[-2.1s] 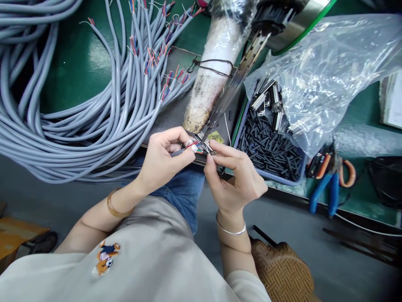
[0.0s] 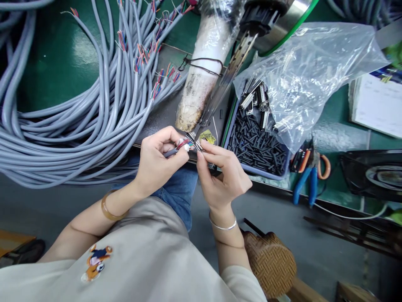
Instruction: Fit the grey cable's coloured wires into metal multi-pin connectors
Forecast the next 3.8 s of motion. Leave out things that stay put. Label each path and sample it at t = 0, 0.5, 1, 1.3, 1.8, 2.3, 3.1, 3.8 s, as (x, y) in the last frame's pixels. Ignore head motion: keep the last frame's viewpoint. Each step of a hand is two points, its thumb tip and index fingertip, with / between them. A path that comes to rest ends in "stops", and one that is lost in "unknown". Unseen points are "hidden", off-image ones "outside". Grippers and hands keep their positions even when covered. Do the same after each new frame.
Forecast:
metal multi-pin connector: (195, 142) (197, 144) (193, 143) (194, 141) (195, 140) (195, 142) (196, 155) (191, 144)
grey cable with coloured wires: (171, 152) (171, 151) (172, 152) (171, 152) (172, 150) (173, 150) (176, 161) (172, 150)
left hand: (189, 150)/(182, 152) (191, 148)/(183, 151) (193, 152)/(183, 155) (191, 149)/(183, 153) (192, 145)/(182, 151) (193, 148)/(183, 153) (200, 169)/(183, 163) (197, 152)/(181, 153)
right hand: (198, 155)/(198, 157) (195, 155)/(197, 156) (198, 154)/(198, 157) (197, 153)/(198, 157) (196, 151)/(197, 153) (197, 153)/(200, 157) (219, 163)/(220, 161) (197, 157)/(197, 162)

